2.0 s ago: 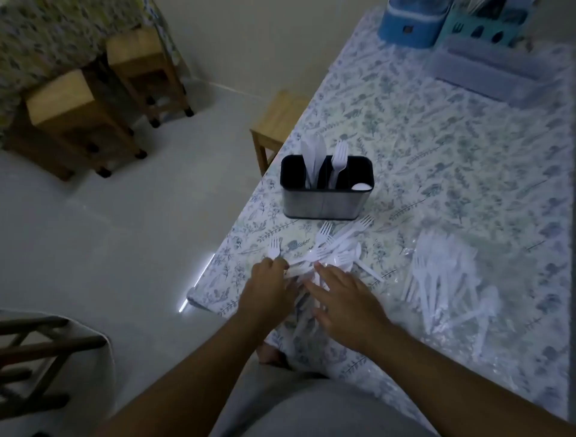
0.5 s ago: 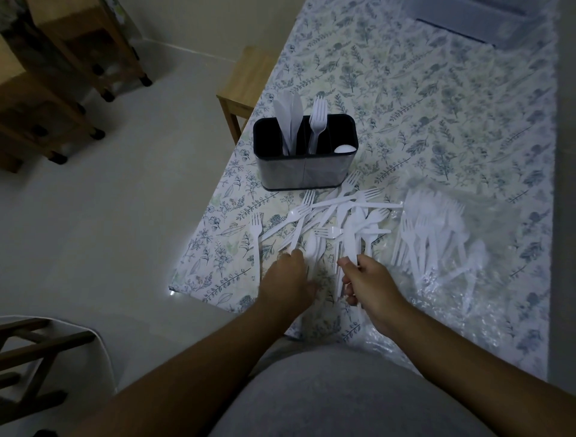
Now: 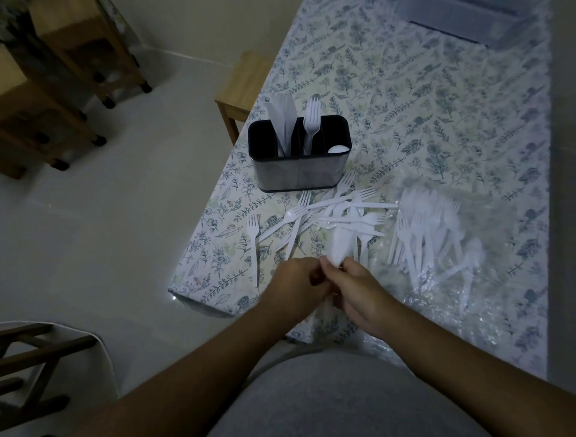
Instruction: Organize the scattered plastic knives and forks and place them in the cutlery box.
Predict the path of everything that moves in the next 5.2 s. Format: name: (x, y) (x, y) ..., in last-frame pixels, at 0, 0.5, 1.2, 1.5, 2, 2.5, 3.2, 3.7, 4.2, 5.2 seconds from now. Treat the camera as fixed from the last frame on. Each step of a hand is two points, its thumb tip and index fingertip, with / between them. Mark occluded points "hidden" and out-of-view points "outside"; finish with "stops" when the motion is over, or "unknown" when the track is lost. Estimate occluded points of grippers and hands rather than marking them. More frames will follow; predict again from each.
bunch of white plastic knives: (340, 252) (359, 260) (355, 261) (350, 256) (375, 266) (371, 267) (384, 275) (367, 273) (400, 276) (404, 279)
left hand: (330, 277)/(329, 284) (290, 243)/(288, 226) (312, 248)/(296, 257) (315, 252)/(298, 265) (334, 245)/(324, 254) (326, 277)/(315, 288) (324, 269)/(315, 262) (356, 278)/(352, 282) (328, 275)/(322, 276) (350, 288)/(348, 250)
right hand: (321, 257)/(318, 266) (341, 259)/(346, 272) (340, 258)/(341, 271) (333, 251)/(328, 252) (368, 262)/(359, 262) (350, 264)/(347, 265) (360, 268)/(361, 270) (355, 261)/(342, 264) (381, 273)/(383, 274) (385, 263)/(384, 274)

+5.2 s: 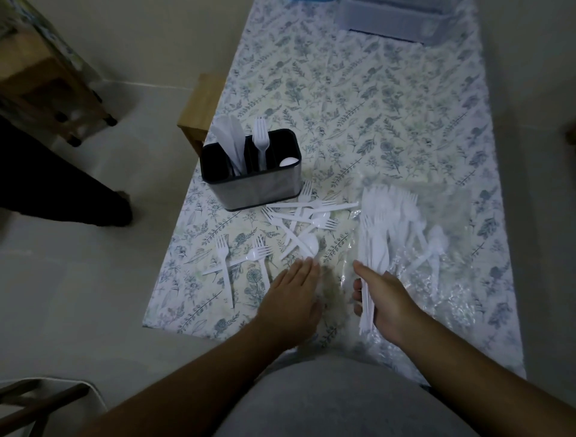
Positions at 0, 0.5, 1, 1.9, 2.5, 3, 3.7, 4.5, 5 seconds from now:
bunch of white plastic knives: (372, 278) (363, 267) (369, 240) (313, 212) (291, 214) (238, 112) (234, 144) stops
left hand: (322, 295)/(316, 257) (310, 281)/(299, 253) (313, 232)/(313, 220) (302, 224)/(319, 226) (289, 229)/(294, 216) (228, 134)/(230, 113) (209, 195)/(210, 192) (245, 263)/(238, 261) (248, 269)/(237, 259)
right hand: (351, 264)/(352, 276) (347, 268)/(344, 269) (352, 226)/(350, 234) (312, 214)/(301, 227) (295, 214)/(277, 219) (239, 124)/(235, 132) (257, 169)/(261, 149) (287, 259)/(278, 267) (284, 262)/(278, 267)

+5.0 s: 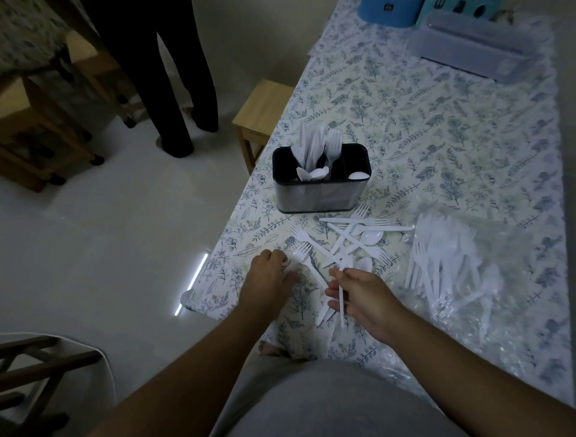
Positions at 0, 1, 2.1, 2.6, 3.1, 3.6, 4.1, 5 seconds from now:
bunch of white plastic forks: (342, 284) (338, 283) (343, 280) (351, 284) (362, 281) (393, 294) (389, 277) (379, 280)
left hand: (295, 272)/(285, 261) (329, 272)/(326, 284) (331, 272)/(335, 264) (325, 238)/(308, 239) (352, 270)/(356, 261) (346, 239)/(358, 235) (375, 281)/(383, 283) (360, 278)/(357, 272)
right hand: (335, 273)/(328, 276) (336, 273)/(324, 280) (337, 272)/(333, 268) (344, 277)/(339, 275) (360, 274)/(353, 278) (389, 284)/(381, 285) (382, 274)/(378, 285) (375, 274)/(370, 276)

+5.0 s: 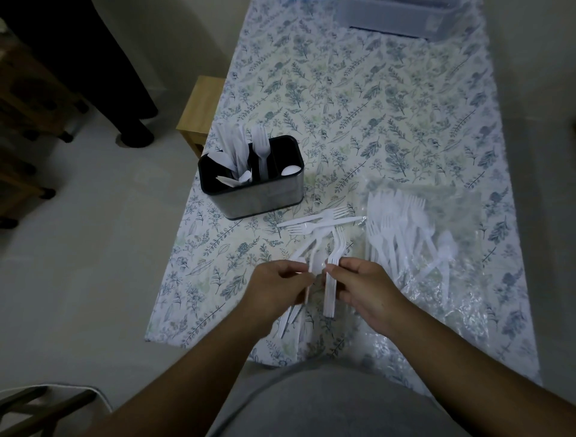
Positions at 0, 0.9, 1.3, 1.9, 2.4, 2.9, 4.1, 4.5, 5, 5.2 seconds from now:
bunch of white plastic forks: (332, 273) (350, 272) (361, 261) (349, 269) (362, 264) (334, 256) (266, 114) (259, 146) (261, 153) (261, 153)
left hand: (311, 276)/(309, 270) (326, 228)/(329, 219) (320, 242)/(320, 243) (330, 246)/(339, 239) (322, 216)/(329, 203) (328, 256)/(325, 247) (249, 124)/(250, 99) (240, 155)/(243, 139) (296, 272)/(289, 274) (296, 269)/(298, 272)
right hand: (328, 267)/(323, 270) (345, 270)/(338, 267) (357, 258)/(351, 255) (344, 267)/(341, 268) (360, 260)/(356, 255) (328, 266)/(333, 279) (256, 126)/(256, 113) (275, 156)/(268, 143) (322, 269)/(314, 262) (316, 278)/(315, 268)

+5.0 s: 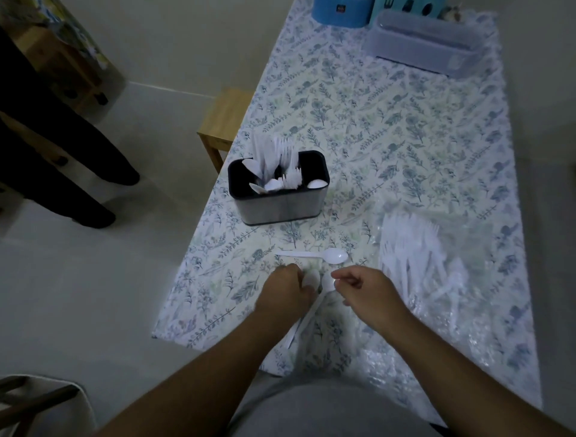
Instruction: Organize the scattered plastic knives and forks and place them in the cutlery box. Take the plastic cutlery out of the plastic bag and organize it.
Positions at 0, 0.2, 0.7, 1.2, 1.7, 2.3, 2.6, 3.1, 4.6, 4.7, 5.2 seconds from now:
bunch of white plastic spoons: (312, 297) (319, 298) (364, 307) (368, 304) (355, 285) (350, 217) (341, 97) hidden (316, 172) stops
clear plastic bag of cutlery: (421, 278) (421, 278) (421, 278) (421, 278) (421, 278) (421, 278) (421, 278) (421, 278) (432, 272) stops
left hand: (310, 284)/(302, 284) (310, 280)/(311, 284) (325, 272)/(324, 274) (329, 256)/(328, 244) (357, 272)/(346, 273) (345, 203)/(350, 223) (349, 75)/(356, 78) (321, 143)/(327, 140) (341, 342)/(355, 323) (342, 346)/(353, 327) (348, 358)/(356, 333)
right hand: (337, 283)/(330, 275) (331, 291)/(330, 281) (358, 296)/(351, 285) (365, 284)/(356, 277) (364, 268)/(339, 274) (350, 213)/(351, 187) (335, 103)/(344, 77) (340, 171)/(345, 155) (376, 323)/(372, 325) (373, 326)/(369, 326) (373, 321)/(374, 325)

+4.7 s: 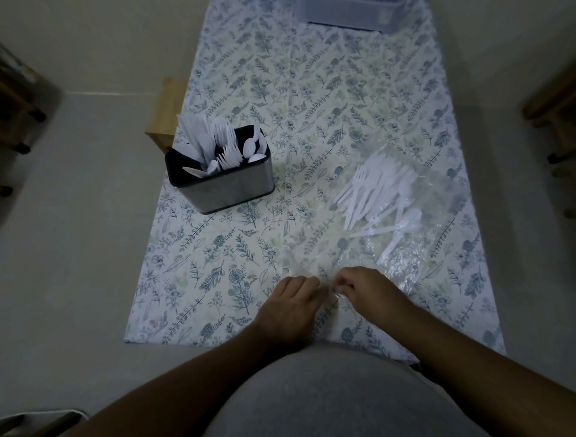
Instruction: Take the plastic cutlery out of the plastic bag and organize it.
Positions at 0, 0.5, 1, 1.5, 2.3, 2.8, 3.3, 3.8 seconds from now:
clear plastic bag of cutlery: (378, 221) (378, 223) (376, 222) (376, 224) (382, 229) (365, 233) (352, 249) (321, 263)
left hand: (312, 310)/(321, 291) (318, 319)/(325, 295) (320, 322)/(325, 296) (323, 319)/(331, 292) (311, 334)/(317, 301) (311, 338)/(310, 306) (277, 274)/(286, 274) (233, 253)/(216, 228)
right hand: (339, 285)/(336, 287) (338, 280)/(340, 284) (341, 278)/(346, 283) (334, 279)/(343, 282) (351, 280)/(357, 276) (363, 243)/(365, 237) (326, 258)/(324, 252) (354, 242)/(351, 221)

